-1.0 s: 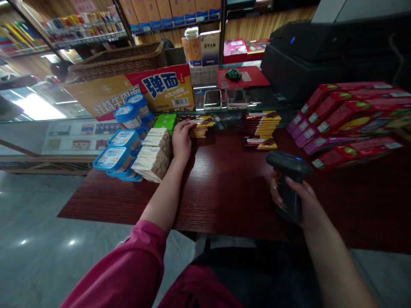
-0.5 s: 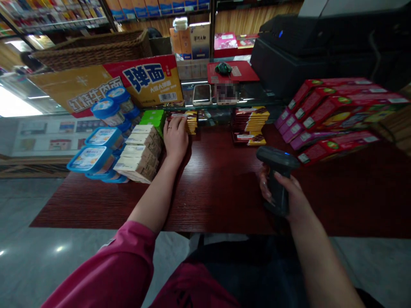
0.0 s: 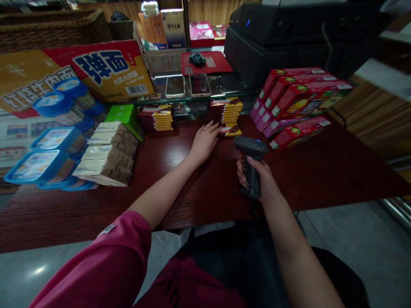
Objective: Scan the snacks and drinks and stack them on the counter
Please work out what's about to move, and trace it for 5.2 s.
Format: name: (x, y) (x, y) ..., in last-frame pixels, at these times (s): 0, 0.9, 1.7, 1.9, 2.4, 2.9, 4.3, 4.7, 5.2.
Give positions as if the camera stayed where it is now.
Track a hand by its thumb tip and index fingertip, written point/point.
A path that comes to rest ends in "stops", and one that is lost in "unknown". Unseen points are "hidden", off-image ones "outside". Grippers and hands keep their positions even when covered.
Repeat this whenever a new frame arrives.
yellow and brown snack packet: (229, 130) (226, 139) (158, 108) (155, 109) (156, 109) (156, 109) hidden hidden hidden
yellow and brown snack packet: hidden hidden (226, 131) (226, 131) (226, 131) (230, 133) (171, 101) (161, 107) (156, 107)
left hand: (216, 139)/(225, 130) (217, 132)/(221, 130) (148, 118)/(158, 111) (147, 122)/(156, 111) (205, 139)/(209, 124) (218, 143)/(220, 136) (152, 108)/(159, 103) (142, 116)/(149, 109) (156, 123)/(160, 109)

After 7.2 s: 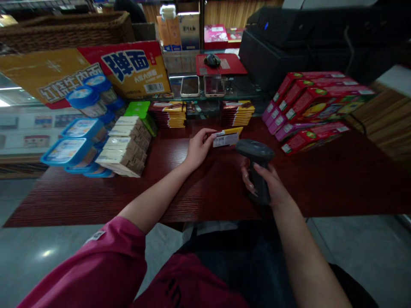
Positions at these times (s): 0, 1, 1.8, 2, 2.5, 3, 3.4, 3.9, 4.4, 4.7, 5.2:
yellow and brown snack packet: (227, 137) (171, 134) (169, 134) (169, 134) (169, 134) (169, 134) (169, 134) hidden hidden hidden hidden
yellow and brown snack packet: (238, 104) (238, 104) (238, 104) (241, 107) (232, 148) (231, 144) (202, 129) (174, 135) (169, 134) stops
left hand: (213, 136)/(215, 133) (162, 142)/(162, 133) (224, 119)/(227, 106) (228, 119)/(234, 110) (220, 140)/(220, 141) (219, 139)/(220, 141) (189, 133)/(191, 129) (158, 143)/(164, 136) (178, 147)/(180, 134) (180, 146)/(179, 131) (220, 138)/(230, 118)
right hand: (252, 165)/(245, 165) (251, 165)/(246, 165) (256, 159)/(249, 160) (257, 159)/(250, 160) (256, 164)/(246, 163) (252, 165)/(244, 167) (250, 165)/(243, 167) (250, 166)/(242, 166) (250, 165)/(242, 164) (251, 165)/(242, 165) (261, 156)/(252, 158)

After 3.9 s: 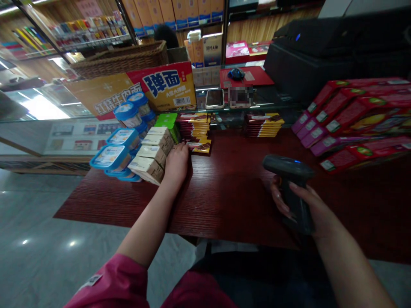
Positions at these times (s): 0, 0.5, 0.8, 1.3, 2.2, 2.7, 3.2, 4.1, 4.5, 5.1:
black barcode scanner: (291, 184) (289, 183) (290, 183) (302, 178) (292, 178) (283, 179) (248, 154) (266, 147) (289, 147) (272, 155)
yellow and brown snack packet: (264, 117) (264, 117) (264, 117) (264, 117) (258, 150) (253, 147) (204, 141) (194, 140) stops
yellow and brown snack packet: hidden hidden hidden hidden (261, 119) (261, 119) (261, 119) (261, 119) (261, 119) (249, 135)
left hand: (182, 152)/(187, 146) (201, 157)/(203, 144) (202, 155)/(202, 141) (245, 149)/(257, 129) (245, 144)/(245, 142) (239, 145)/(240, 143) (192, 146)/(199, 141) (234, 147)/(243, 130) (249, 128)/(254, 122) (236, 132)/(237, 131)
right hand: (286, 183)/(274, 183) (286, 182)/(273, 181) (286, 183)/(274, 182) (299, 174)/(285, 174) (294, 180)/(279, 178) (280, 179)/(270, 179) (245, 150)/(240, 154) (264, 142)/(256, 146) (286, 141)/(276, 144) (270, 153)/(262, 156)

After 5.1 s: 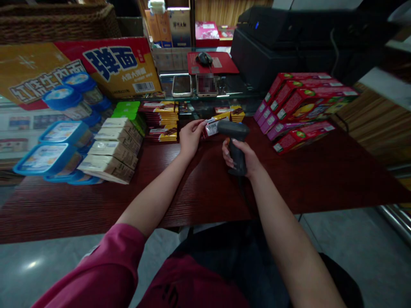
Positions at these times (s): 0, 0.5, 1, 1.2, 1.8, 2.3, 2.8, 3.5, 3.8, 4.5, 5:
black barcode scanner: (234, 143) (232, 144) (232, 144) (233, 143) (238, 142) (255, 138) (253, 139) (240, 144) (245, 142) (245, 143) (253, 139)
yellow and brown snack packet: (216, 124) (216, 124) (173, 130) (165, 133) (162, 130) (162, 131) (162, 131) (162, 131) hidden hidden hidden
yellow and brown snack packet: (231, 109) (231, 109) (231, 109) (231, 109) (231, 109) (231, 109) (228, 120) (220, 128) (190, 115) (163, 131) (160, 128)
left hand: (205, 122)/(206, 120) (205, 123)/(206, 121) (161, 136)/(165, 131) (152, 141)/(161, 132) (159, 143)/(163, 129) (217, 130)/(225, 113) (217, 124)/(221, 117) (211, 125)/(213, 120) (175, 128)/(177, 122) (153, 145)/(161, 132) (186, 145)/(195, 132)
right hand: (232, 141)/(226, 144) (227, 141)/(224, 146) (229, 142)/(225, 146) (229, 141)/(226, 146) (236, 138)/(231, 142) (256, 130)/(248, 136) (254, 133)/(244, 139) (236, 140)/(232, 145) (247, 138)/(238, 143) (245, 137)/(237, 143) (255, 130)/(247, 138)

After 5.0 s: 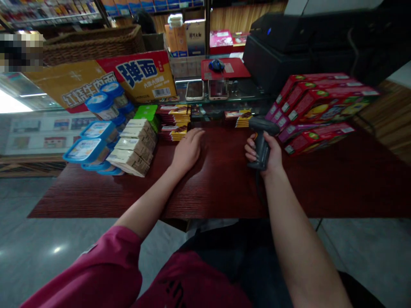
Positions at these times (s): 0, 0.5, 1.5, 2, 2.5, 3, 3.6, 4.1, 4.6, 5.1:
black barcode scanner: (263, 139) (266, 137) (249, 142) (251, 143) (251, 143) (255, 141) (262, 140) (264, 136) (252, 141) (255, 141)
yellow and brown snack packet: (238, 114) (241, 113) (234, 125) (186, 129) (178, 129) (176, 127) (174, 127) (174, 127) (174, 127) hidden
yellow and brown snack packet: hidden hidden (239, 115) (239, 115) (239, 115) (239, 115) (239, 115) (234, 123) (231, 125) (191, 117)
left hand: (197, 144)/(206, 131) (225, 127)/(234, 116) (222, 119)/(224, 119) (179, 133)/(183, 127) (162, 140)/(167, 129) (174, 144)/(176, 128) (227, 128)/(231, 114) (222, 119)/(224, 119) (221, 121)/(223, 122) (175, 121)/(179, 117)
right hand: (264, 130)/(257, 138) (268, 129)/(259, 137) (246, 138)/(242, 143) (248, 137)/(244, 143) (248, 138)/(243, 143) (253, 136)/(247, 141) (261, 132)/(255, 138) (265, 131)/(257, 137) (249, 136)/(245, 142) (253, 135)/(247, 141)

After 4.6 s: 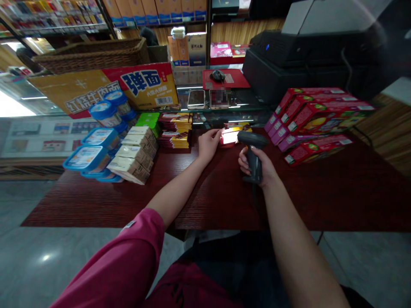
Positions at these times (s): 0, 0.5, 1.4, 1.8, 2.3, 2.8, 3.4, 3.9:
black barcode scanner: (252, 151) (255, 152) (253, 152) (264, 150) (265, 149) (255, 151) stops
yellow and brown snack packet: (231, 134) (192, 126) (176, 135) (176, 133) (176, 133) (176, 133) hidden hidden
yellow and brown snack packet: hidden (237, 126) (237, 126) (237, 126) (242, 127) (238, 132) (216, 123) (178, 135)
left hand: (222, 131)/(224, 131) (177, 131)/(181, 126) (179, 147)/(181, 134) (215, 151)/(222, 136) (231, 134)/(235, 129) (228, 127)/(229, 128) (197, 132)/(202, 125) (164, 144)/(171, 133)
right hand: (250, 147)/(246, 152) (254, 146)/(248, 152) (252, 147)/(246, 153) (264, 143)/(257, 149) (266, 140)/(259, 148) (250, 147)/(247, 152) (254, 146)/(250, 151) (253, 146)/(250, 151)

